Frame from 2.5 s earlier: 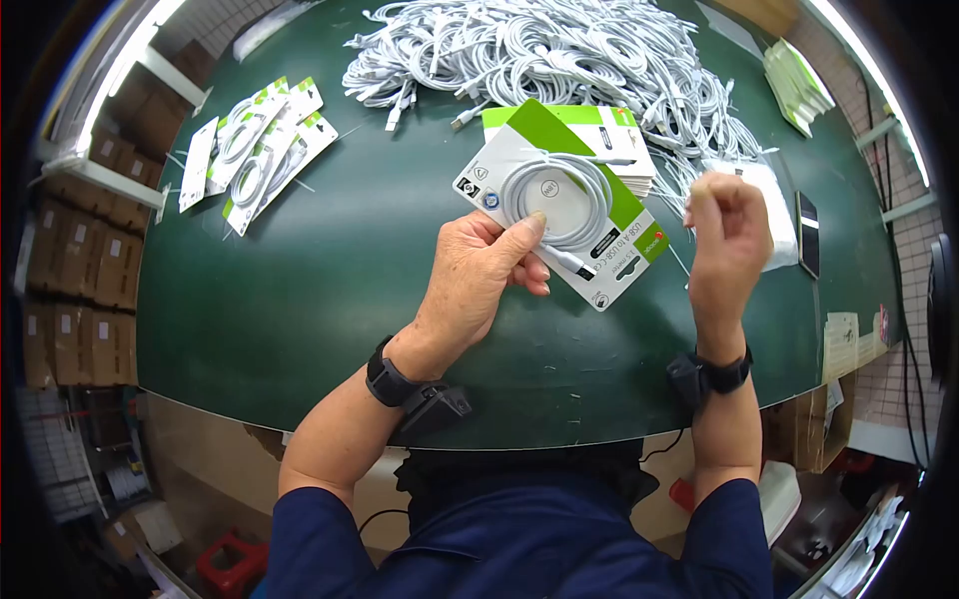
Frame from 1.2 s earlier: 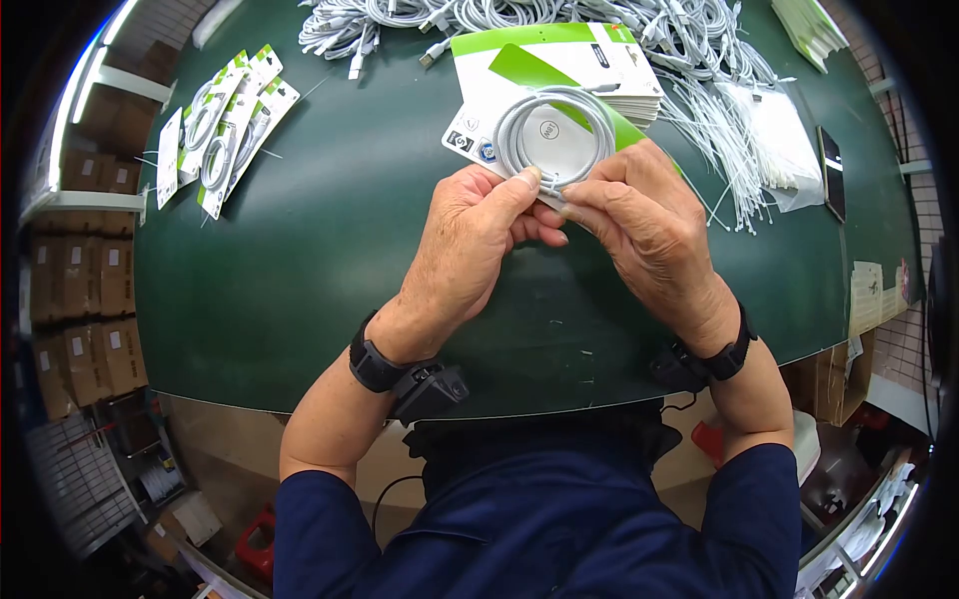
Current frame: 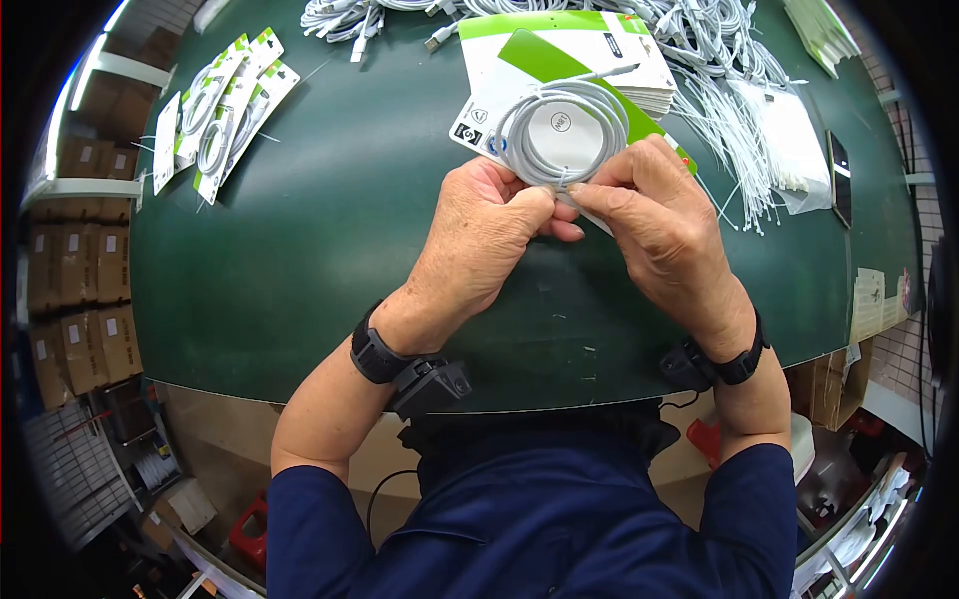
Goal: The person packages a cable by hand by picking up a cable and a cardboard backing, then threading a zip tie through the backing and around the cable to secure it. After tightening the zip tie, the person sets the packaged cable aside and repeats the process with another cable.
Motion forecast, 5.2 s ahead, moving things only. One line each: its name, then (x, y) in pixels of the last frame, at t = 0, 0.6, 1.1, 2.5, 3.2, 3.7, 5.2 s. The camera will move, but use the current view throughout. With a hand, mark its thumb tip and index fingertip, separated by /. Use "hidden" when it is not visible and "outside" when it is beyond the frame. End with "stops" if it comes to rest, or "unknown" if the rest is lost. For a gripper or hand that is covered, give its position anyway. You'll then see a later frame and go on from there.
green and white cardboard backing card: (569, 138) (576, 137) (557, 133) (611, 197) (592, 192) (581, 144) (580, 188)
coiled white USB cable: (565, 135) (583, 134) (565, 134) (626, 240) (611, 236) (578, 164) (572, 207)
left hand: (556, 187)/(575, 185) (564, 174)/(574, 171) (558, 168)/(561, 175) (593, 237)/(606, 209) (590, 223)/(587, 207) (565, 181)/(557, 145) (529, 193)/(547, 182)
right hand: (609, 205)/(583, 194) (589, 201)/(600, 187) (569, 206)/(592, 186) (596, 187)/(602, 192) (612, 192)/(622, 188) (668, 105)/(648, 120) (611, 180)/(615, 156)

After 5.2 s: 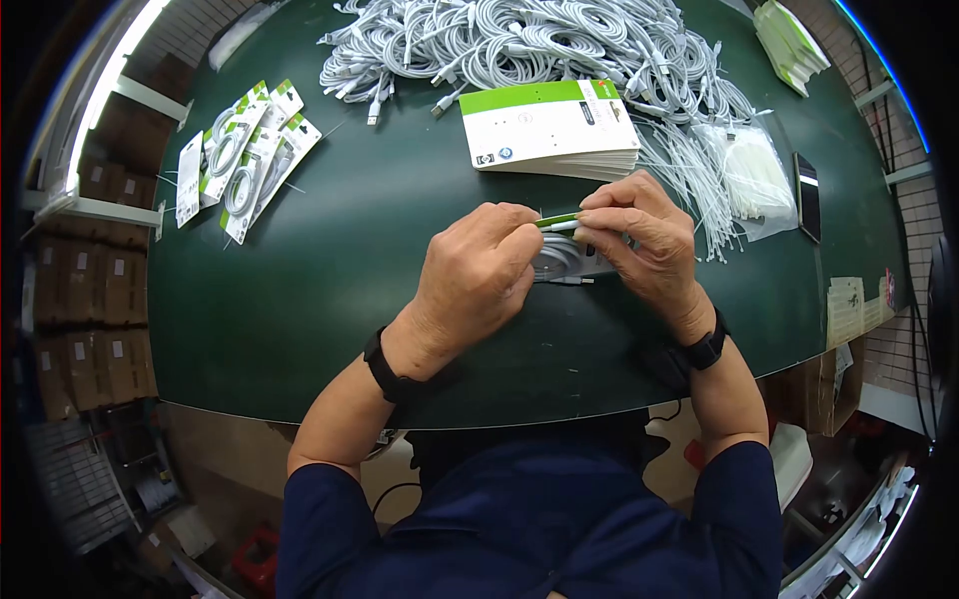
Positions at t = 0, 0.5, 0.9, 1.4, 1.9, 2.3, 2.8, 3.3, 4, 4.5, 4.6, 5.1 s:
green and white cardboard backing card: (557, 243) (560, 242) (569, 241) (563, 232) (557, 228) (549, 235) (555, 233) (559, 233) (595, 241) (597, 247) stops
coiled white USB cable: (551, 258) (561, 254) (567, 255) (563, 243) (557, 236) (550, 243) (552, 240) (559, 245) (584, 251) (583, 254) (585, 256) (590, 262)
white zip tie: hidden (544, 214) (548, 214) (533, 206) (533, 204) (528, 208) (533, 208) (538, 207) (574, 210) (572, 213) stops
left hand: (519, 247)/(531, 240) (539, 254)/(545, 235) (531, 244)/(543, 234) (531, 243)/(542, 232) (529, 238)/(534, 228) (524, 246)/(527, 239) (535, 247)/(538, 226) (534, 243)/(540, 233) (551, 244)/(565, 237) (549, 249)/(563, 243) (550, 250)/(565, 243) (556, 259)/(568, 252)
right hand: (582, 234)/(584, 216) (587, 238)/(588, 222) (584, 239)/(590, 220) (585, 244)/(570, 194) (577, 241)/(580, 210) (565, 258)/(571, 222) (568, 249)/(574, 221) (566, 250)/(582, 226) (660, 171)/(664, 159) (674, 158)/(680, 157) (680, 152)/(685, 147) (691, 141)/(694, 141)

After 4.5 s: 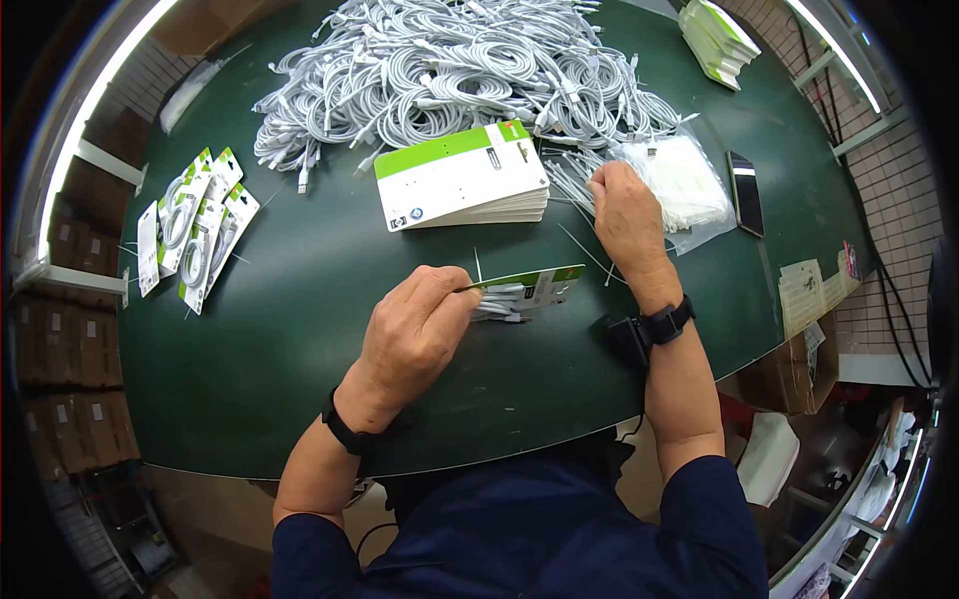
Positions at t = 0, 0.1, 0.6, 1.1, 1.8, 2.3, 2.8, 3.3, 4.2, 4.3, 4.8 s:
green and white cardboard backing card: (506, 294) (508, 295) (511, 299) (514, 316) (522, 327) (523, 328) (522, 326) (524, 328) (510, 328) (505, 327) (472, 316)
coiled white USB cable: (493, 302) (495, 304) (500, 310) (510, 324) (519, 336) (519, 336) (518, 335) (520, 336) (508, 338) (497, 336) (463, 319)
white zip tie: (478, 265) (479, 267) (483, 268) (492, 281) (504, 293) (504, 298) (502, 303) hidden hidden hidden hidden
white zip tie: hidden hidden (611, 210) (551, 233) (520, 258) (513, 263) (512, 295) (516, 339) (510, 300) (509, 296) (458, 252)
left hand: (462, 302)/(470, 296) (463, 302)/(471, 296) (469, 310)/(475, 304) (484, 323)/(486, 318) (489, 335)/(490, 329) (489, 336)/(490, 331) (486, 335)/(490, 329) (490, 334)/(493, 330) (480, 325)/(485, 324) (472, 323)/(477, 318) (447, 306)/(450, 288)
right hand: (591, 185)/(597, 183) (595, 179)/(601, 172) (598, 169)/(602, 168) (543, 213)/(542, 223) (515, 250)/(517, 253) (508, 259)/(510, 263) (504, 288)/(501, 284) (504, 288)/(493, 296) (503, 277)/(490, 272) (528, 247)/(514, 242) (481, 311)/(474, 288)

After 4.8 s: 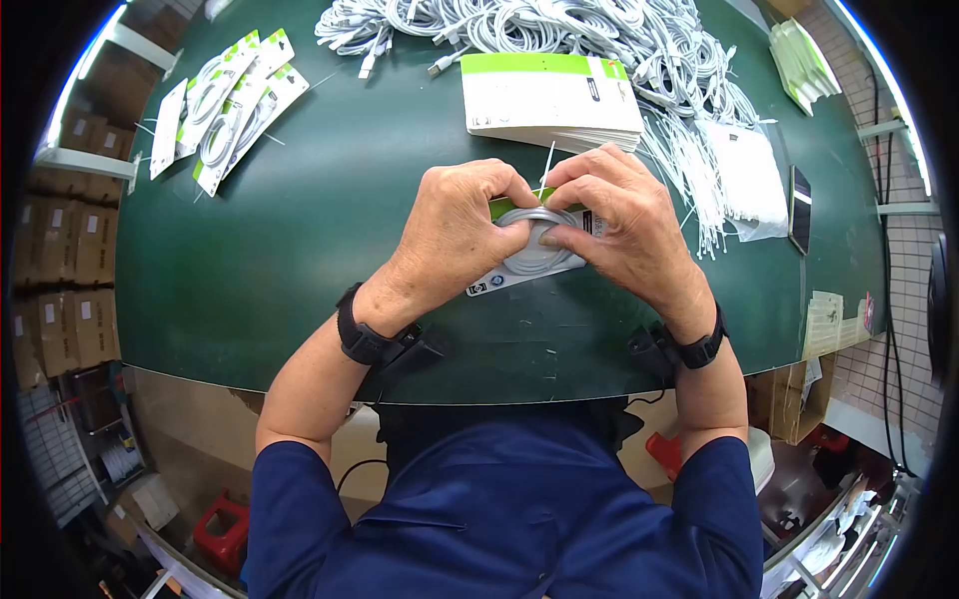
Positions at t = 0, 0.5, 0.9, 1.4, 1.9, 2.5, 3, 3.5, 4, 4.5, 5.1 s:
green and white cardboard backing card: (547, 240) (544, 247) (539, 252) (548, 266) (547, 266) (549, 271) (540, 261) (538, 252) (525, 244) stops
coiled white USB cable: (536, 241) (534, 247) (534, 252) (543, 262) (545, 264) (545, 269) (534, 259) (531, 250) (516, 242) stops
white zip tie: (547, 168) (542, 169) (543, 176) (545, 194) (551, 189) (548, 187) (528, 211) (536, 216) (542, 218) (536, 217) (536, 212)
left hand: (519, 223)/(528, 204) (517, 225)/(524, 210) (518, 230)/(523, 216) (527, 239)/(530, 224) (530, 240)/(530, 226) (533, 245)/(535, 234) (528, 227)/(533, 211) (512, 222)/(533, 208) (504, 217)/(523, 204) stops
right hand: (557, 238)/(562, 208) (554, 231)/(556, 189) (547, 200)/(543, 178) (549, 193)/(557, 188) (551, 183)/(557, 176) (547, 184)/(554, 175) (551, 224)/(528, 204) (558, 247)/(536, 229) (558, 243)/(554, 240) (550, 250)/(548, 246) (546, 236)/(545, 234)

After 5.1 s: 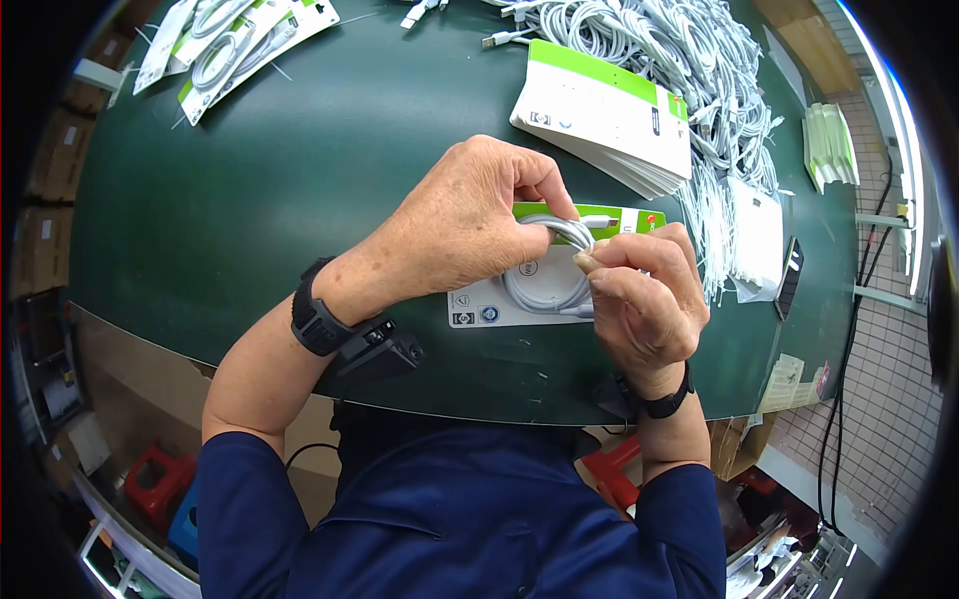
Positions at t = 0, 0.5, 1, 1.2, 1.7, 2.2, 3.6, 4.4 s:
green and white cardboard backing card: (556, 265) (555, 265) (556, 265) (556, 265) (560, 269) (588, 275) (592, 284) (587, 304)
coiled white USB cable: (548, 265) (548, 265) (548, 265) (547, 265) (547, 267) (569, 276) (569, 282) (568, 299)
white zip tie: (586, 243) (583, 241) (583, 241) (579, 241) (570, 242) (576, 247) (574, 258) (581, 241)
left hand: (544, 236)/(561, 225) (545, 237)/(561, 226) (539, 234)/(557, 223) (539, 234)/(557, 226) (547, 237)/(564, 229) (547, 241)/(571, 233) (545, 253)/(575, 244) (560, 300)/(607, 271)
right hand: (585, 268)/(596, 272) (580, 269)/(592, 268) (582, 265)/(592, 266) (579, 264)/(587, 263) (570, 280)/(570, 265) (689, 193)/(689, 182) (573, 274)/(580, 240) (603, 230)/(607, 226)

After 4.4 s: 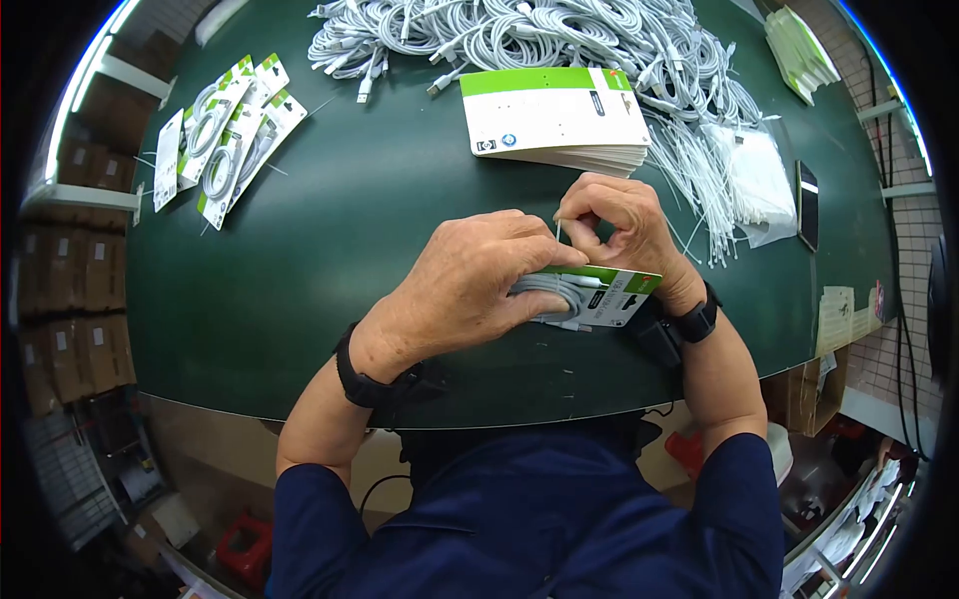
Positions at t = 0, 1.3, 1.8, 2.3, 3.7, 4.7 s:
green and white cardboard backing card: (569, 295) (554, 182) (555, 178) (553, 186) (555, 182) (575, 174)
coiled white USB cable: (550, 295) (535, 211) (542, 208) (540, 211) (549, 215) (565, 202)
left hand: (546, 298)/(576, 259) (517, 200)/(508, 158) (517, 190)/(506, 153) (509, 185)/(502, 150) (541, 194)/(548, 159) (541, 195)/(530, 154)
right hand: (576, 222)/(575, 218) (575, 204)/(560, 185) (590, 185)/(575, 162) (585, 216)/(564, 171) (564, 202)/(566, 174) (583, 191)/(586, 161)

